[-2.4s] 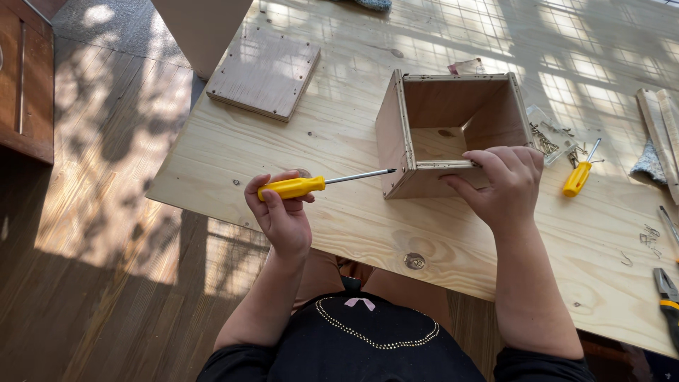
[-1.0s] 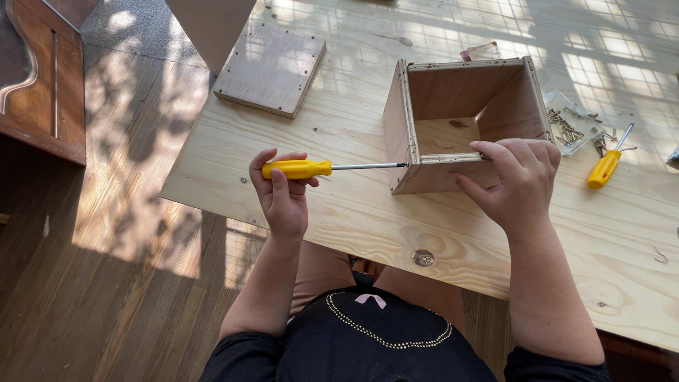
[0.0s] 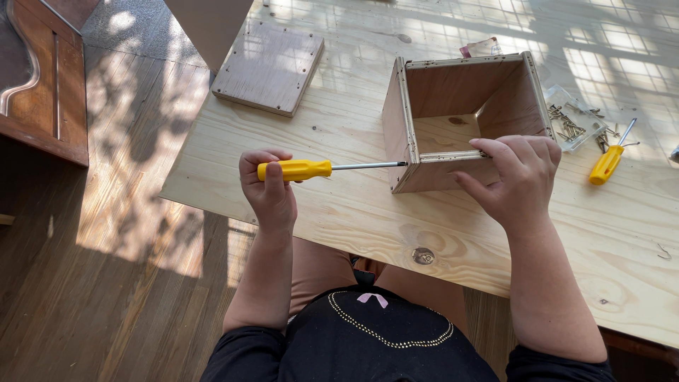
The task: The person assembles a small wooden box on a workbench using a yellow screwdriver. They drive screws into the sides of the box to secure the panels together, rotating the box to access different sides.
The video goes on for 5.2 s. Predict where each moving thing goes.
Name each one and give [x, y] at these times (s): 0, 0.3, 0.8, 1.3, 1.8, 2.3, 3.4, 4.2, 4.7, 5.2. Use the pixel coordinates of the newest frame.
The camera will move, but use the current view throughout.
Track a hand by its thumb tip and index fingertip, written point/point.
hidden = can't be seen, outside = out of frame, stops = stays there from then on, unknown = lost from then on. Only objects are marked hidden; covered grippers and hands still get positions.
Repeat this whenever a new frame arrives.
long yellow screwdriver: [326, 168] [326, 166] [326, 165] [326, 170] [328, 172] [327, 173] [329, 178] [329, 178] [329, 187] [307, 204]
open wooden box: [469, 121] [469, 121] [468, 123] [468, 123] [469, 125] [469, 125] [470, 125] [469, 125] [469, 125] [455, 153]
left hand: [273, 163]/[272, 162] [268, 181]/[263, 147] [286, 182]/[252, 145] [281, 181]/[253, 137] [286, 182]/[245, 143] [286, 179]/[267, 148] [287, 193]/[266, 152] [290, 193]/[270, 157] [290, 207]/[277, 177] [258, 218]/[232, 187]
right hand: [454, 169]/[475, 145] [456, 174]/[476, 145] [458, 171]/[476, 145] [459, 170]/[476, 146] [463, 166]/[476, 147] [463, 164]/[475, 147] [461, 169]/[477, 147] [459, 167]/[476, 145] [459, 169]/[477, 149] [448, 205]/[464, 185]

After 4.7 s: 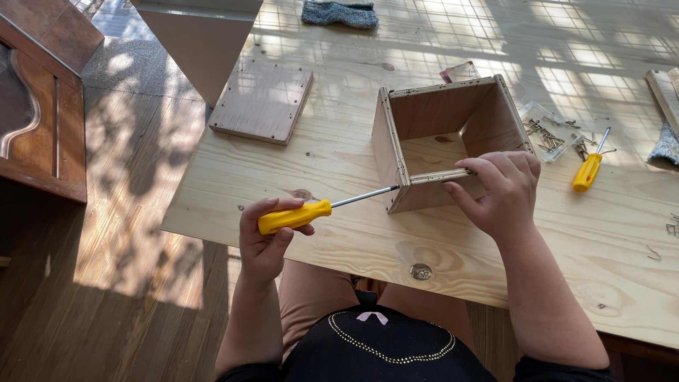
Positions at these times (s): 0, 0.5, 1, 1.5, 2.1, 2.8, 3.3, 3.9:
long yellow screwdriver: [324, 208] [303, 226] [307, 240] [278, 233] [297, 237] [307, 239] [309, 238] [310, 247]
open wooden box: [452, 142] [441, 169] [449, 175] stops
left hand: [287, 229]/[273, 202] [256, 242]/[230, 213] [267, 257]/[227, 220] [220, 261]/[215, 233] [240, 243]/[246, 230] [254, 244]/[258, 232] [288, 266]/[256, 231] [279, 263]/[277, 244]
right hand: [446, 184]/[462, 164] [439, 219]/[452, 199] [437, 229]/[455, 202] [443, 226]/[455, 206] [443, 227]/[454, 206] [445, 227]/[455, 206] [445, 226]/[455, 205] [410, 235]/[390, 214]

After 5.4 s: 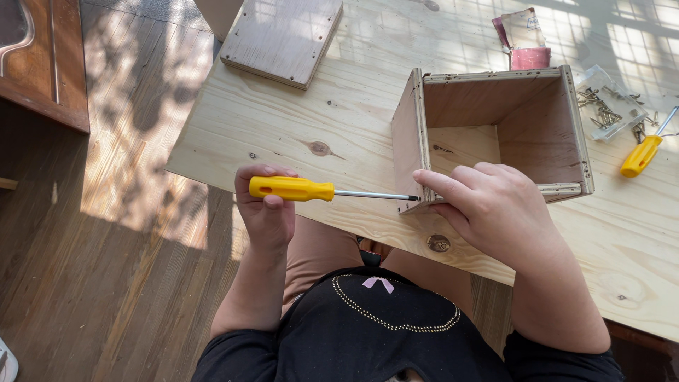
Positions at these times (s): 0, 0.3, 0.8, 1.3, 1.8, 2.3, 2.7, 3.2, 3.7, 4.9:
long yellow screwdriver: [328, 192] [258, 206] [350, 190] [359, 188] [358, 184] [380, 192] [350, 191] [373, 224] [353, 235] [327, 187]
open wooden box: [490, 140] [491, 139] [491, 138] [491, 137] [494, 136] [493, 136] [496, 135] [514, 136] [514, 136] [493, 115]
small metal screw: [421, 198] [421, 198] [419, 198] [416, 197] [415, 196] [414, 197] [386, 184] [433, 255] hidden hidden
left hand: [271, 203]/[267, 175] [280, 205]/[263, 204] [406, 197]/[409, 194] [408, 202]/[406, 194] [414, 197]/[408, 192] [405, 197]/[398, 200] [377, 193]/[367, 195] [432, 276]/[423, 248] [347, 283]/[354, 256] [283, 182]/[292, 174]
right hand: [440, 200]/[423, 175] [440, 199]/[423, 174] [435, 199]/[420, 174] [437, 198]/[420, 173] [437, 195]/[422, 172] [439, 196]/[422, 172] [424, 204]/[422, 167] [444, 259]/[437, 245] [593, 113]/[605, 99] [432, 187]/[413, 152]

